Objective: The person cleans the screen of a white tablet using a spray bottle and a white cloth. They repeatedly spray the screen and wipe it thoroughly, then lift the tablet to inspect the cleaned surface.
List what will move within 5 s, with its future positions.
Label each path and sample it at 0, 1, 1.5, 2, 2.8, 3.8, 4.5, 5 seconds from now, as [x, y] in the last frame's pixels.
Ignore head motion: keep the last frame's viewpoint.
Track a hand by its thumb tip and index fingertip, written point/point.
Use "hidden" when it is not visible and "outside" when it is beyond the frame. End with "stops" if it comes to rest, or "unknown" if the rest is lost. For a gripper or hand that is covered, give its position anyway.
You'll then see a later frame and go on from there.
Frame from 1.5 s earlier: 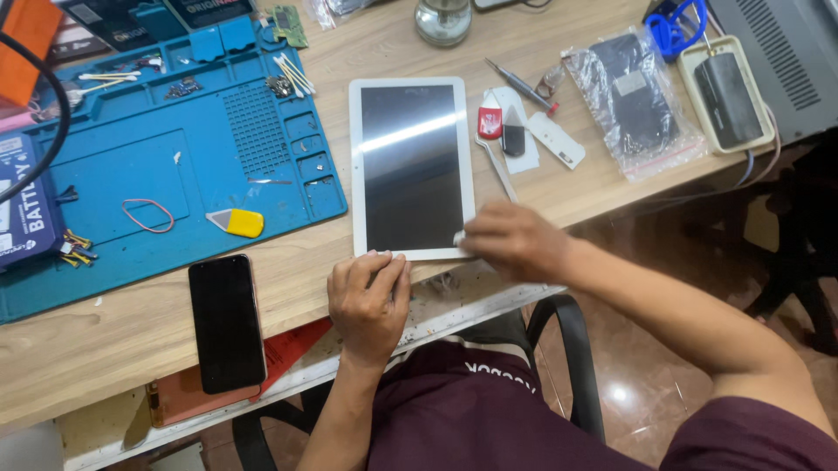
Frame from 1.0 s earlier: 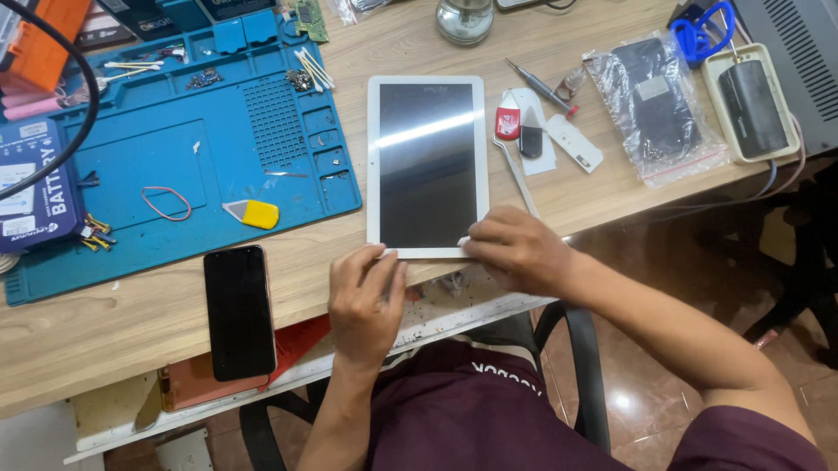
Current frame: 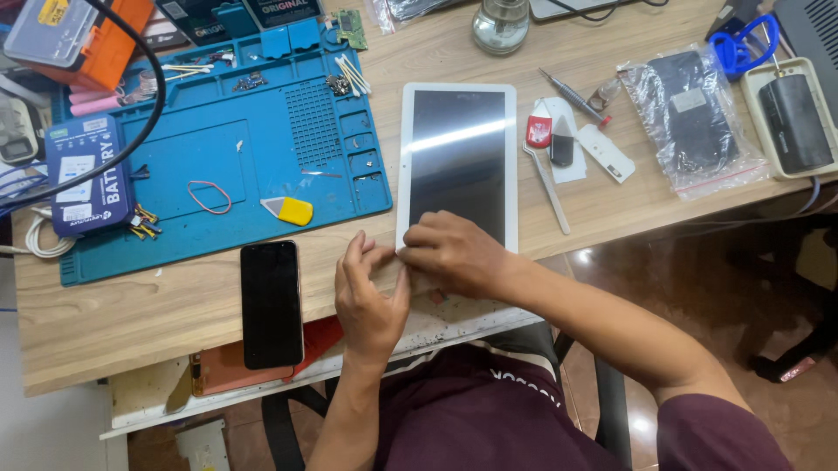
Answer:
small crumpled white cloth: hidden hidden hidden [506, 240] hidden [515, 104] [516, 120] [517, 101]
left hand: [404, 265]/[364, 232] [406, 265]/[354, 233] [406, 265]/[360, 234] [438, 267]/[427, 246] [494, 280]/[489, 259] [489, 274]/[487, 255] stops
right hand: [409, 264]/[412, 262] [402, 213]/[409, 220] [407, 222]/[408, 228] [519, 247]/[509, 248] [526, 129]/[512, 139] [532, 108]/[517, 108] [522, 117]/[519, 122] [532, 102]/[523, 109]

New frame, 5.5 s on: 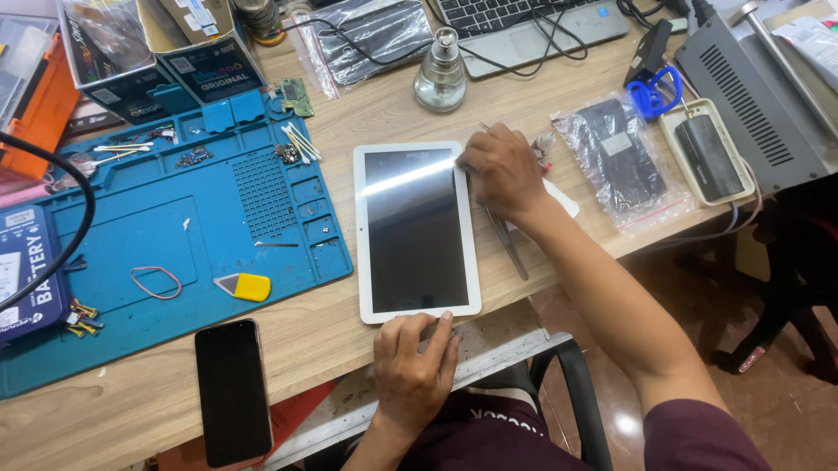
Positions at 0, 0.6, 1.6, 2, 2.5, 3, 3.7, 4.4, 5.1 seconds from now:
small crumpled white cloth: [460, 161] [457, 145] [460, 169] [446, 139] [442, 202] [432, 240] [416, 298] hidden hidden
left hand: [454, 333]/[449, 315] [453, 330]/[450, 311] [455, 332]/[450, 315] [453, 328]/[449, 311] [452, 332]/[449, 313] [450, 332]/[445, 315] [394, 341]/[383, 323] [385, 340]/[379, 323] [379, 341]/[357, 323]
right hand: [467, 160]/[466, 167] [472, 151]/[466, 154] [469, 171]/[472, 176] [447, 140]/[449, 140] [457, 204]/[447, 205] [451, 161]/[438, 166] [422, 309]/[419, 302] [394, 181]/[376, 188] [371, 234]/[365, 238]

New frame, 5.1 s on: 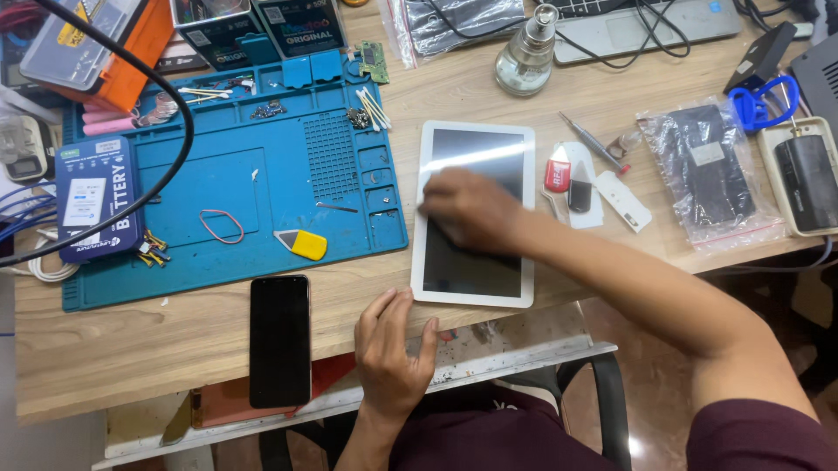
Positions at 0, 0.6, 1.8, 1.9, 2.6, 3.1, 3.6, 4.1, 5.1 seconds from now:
small crumpled white cloth: hidden [415, 297] [452, 277] [457, 266] [496, 192] [521, 144] [515, 259] [514, 252] [433, 284]
left hand: [431, 318]/[412, 296] [427, 316]/[389, 291] [431, 311]/[423, 296] [432, 312]/[424, 295] [433, 312]/[425, 297] [432, 306]/[428, 300] [431, 301]/[427, 298] [433, 303]/[425, 298] [408, 319]/[395, 286]
right hand: [435, 211]/[428, 214] [423, 319]/[425, 304] [462, 283]/[451, 279] [489, 187]/[469, 190] [528, 141]/[519, 151] [539, 147]/[525, 148] [534, 263]/[517, 263] [525, 257]/[514, 262] [444, 289]/[435, 292]

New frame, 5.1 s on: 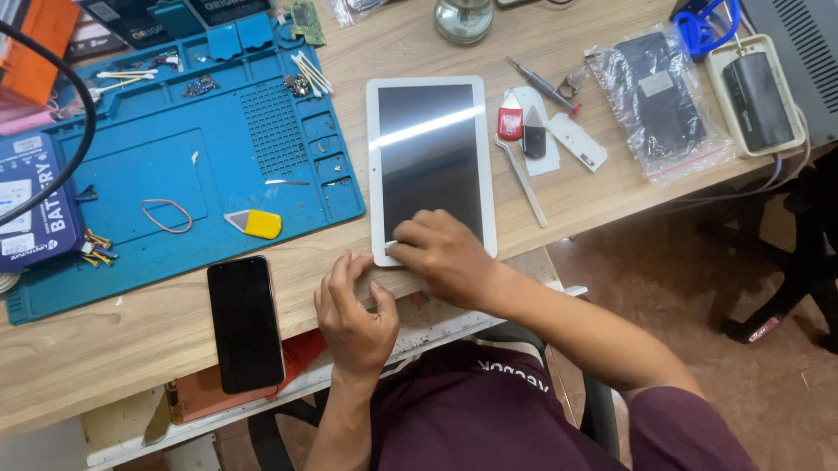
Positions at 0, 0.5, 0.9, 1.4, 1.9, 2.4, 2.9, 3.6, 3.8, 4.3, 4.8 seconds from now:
small crumpled white cloth: [390, 247] [468, 186] hidden hidden hidden hidden hidden [414, 99] [408, 98] [353, 63] [353, 63]
left hand: [369, 286]/[349, 253] [396, 268]/[388, 262] [395, 265]/[387, 259] [391, 264]/[383, 260] [400, 264]/[383, 264] [402, 264]/[383, 263] [405, 267]/[385, 264] [403, 268]/[367, 248] [401, 267]/[368, 247] [402, 268]/[367, 248] [425, 259]/[369, 218]
right hand: [402, 251]/[393, 255] [486, 188]/[470, 188] [442, 83]/[433, 87] [432, 77]/[420, 82] [425, 74]/[420, 82] [463, 76]/[457, 82] [494, 82]/[483, 81] [409, 89]/[400, 76] [398, 90]/[392, 77] [354, 31]/[337, 4] [485, 231]/[500, 186]

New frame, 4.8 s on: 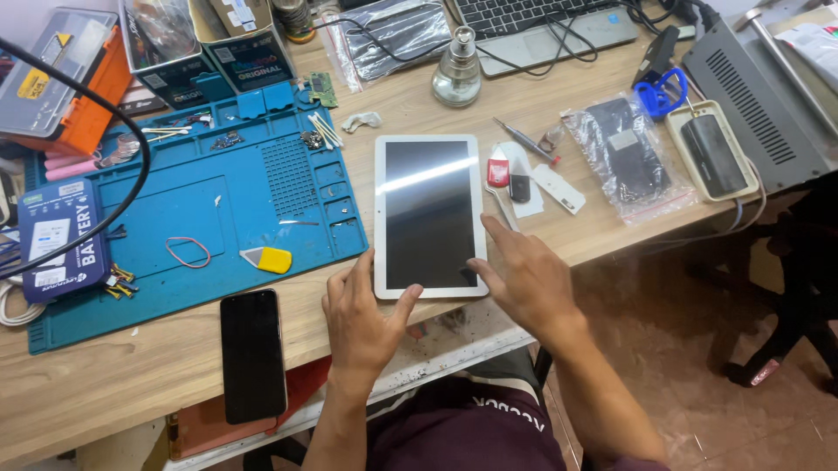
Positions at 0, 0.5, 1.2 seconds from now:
left hand: [420, 288]/[369, 251] [387, 278]/[355, 253] [411, 310]/[386, 258]
right hand: [474, 263]/[487, 223] [479, 272]/[515, 212] [499, 275]/[506, 221]

